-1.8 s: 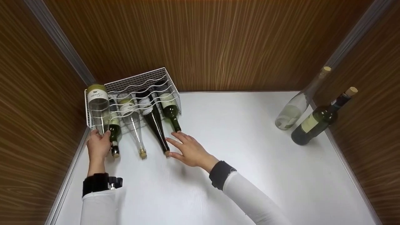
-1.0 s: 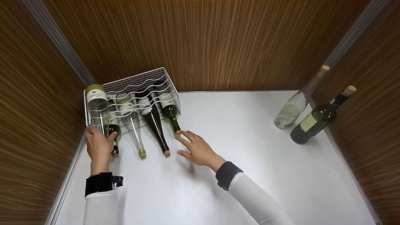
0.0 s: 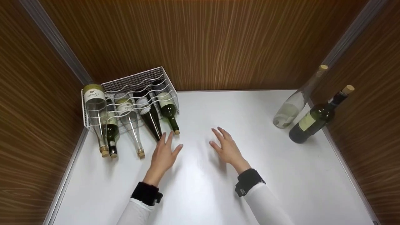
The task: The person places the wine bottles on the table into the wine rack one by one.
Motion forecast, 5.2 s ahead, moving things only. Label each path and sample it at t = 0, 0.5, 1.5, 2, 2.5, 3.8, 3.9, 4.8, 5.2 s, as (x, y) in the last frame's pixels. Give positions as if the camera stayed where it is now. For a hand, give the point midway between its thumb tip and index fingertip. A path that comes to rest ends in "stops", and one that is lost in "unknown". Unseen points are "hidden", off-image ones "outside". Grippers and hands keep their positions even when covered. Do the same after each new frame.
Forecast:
dark green wine bottle with cream and blue label: (316, 119) (316, 119) (316, 119) (316, 119) (315, 121) (257, 119) (255, 118) (232, 125) (228, 121)
left hand: (181, 136) (195, 139) (219, 140) unknown
right hand: (214, 134) (238, 129) (297, 128) (327, 118) (325, 113) (261, 114) (258, 113) (237, 124) (235, 125)

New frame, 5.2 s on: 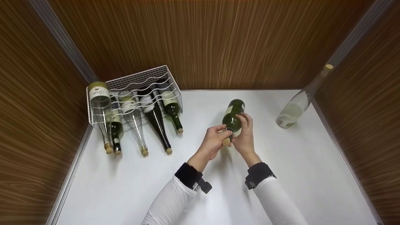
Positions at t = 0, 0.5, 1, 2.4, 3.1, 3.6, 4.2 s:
dark green wine bottle with cream and blue label: (233, 119) (227, 120) (231, 125) (188, 109) (148, 102) (126, 104) (121, 103)
left hand: (235, 128) (229, 133) (231, 142) (191, 133) (157, 125) (136, 123) (131, 120)
right hand: (238, 124) (244, 116) (239, 116) (200, 111) (202, 128) (203, 131) (185, 136)

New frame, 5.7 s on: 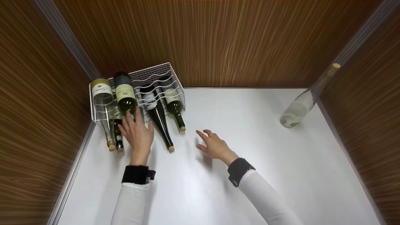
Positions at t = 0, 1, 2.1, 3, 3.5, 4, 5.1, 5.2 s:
clear wine bottle with white and gold label: (305, 101) (305, 101) (305, 100) (302, 101) (295, 103) (291, 104) (256, 109) (253, 110)
left hand: (147, 112) (210, 136) (225, 144) (224, 144) (228, 141) (232, 140) (223, 129) (222, 128)
right hand: (200, 136) (245, 129) (315, 102) (311, 94) (299, 97) (294, 99) (257, 108) (253, 110)

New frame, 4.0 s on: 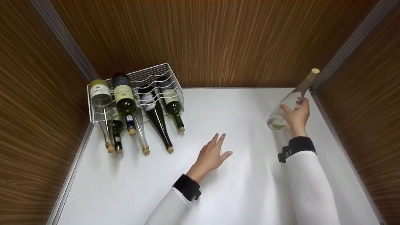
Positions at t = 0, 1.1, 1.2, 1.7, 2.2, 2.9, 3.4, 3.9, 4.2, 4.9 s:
clear wine bottle with white and gold label: (290, 104) (255, 110) (252, 111) (236, 120) (228, 122) (216, 118) (199, 112) (169, 101) (154, 97) (144, 95)
left hand: (231, 141) (222, 130) (221, 129) (218, 126) (222, 137) (214, 137) (200, 131) (178, 120) (165, 115) (155, 107)
right hand: (294, 99) (256, 108) (252, 110) (237, 121) (228, 127) (219, 122) (211, 120) (202, 127) (200, 129) (185, 133)

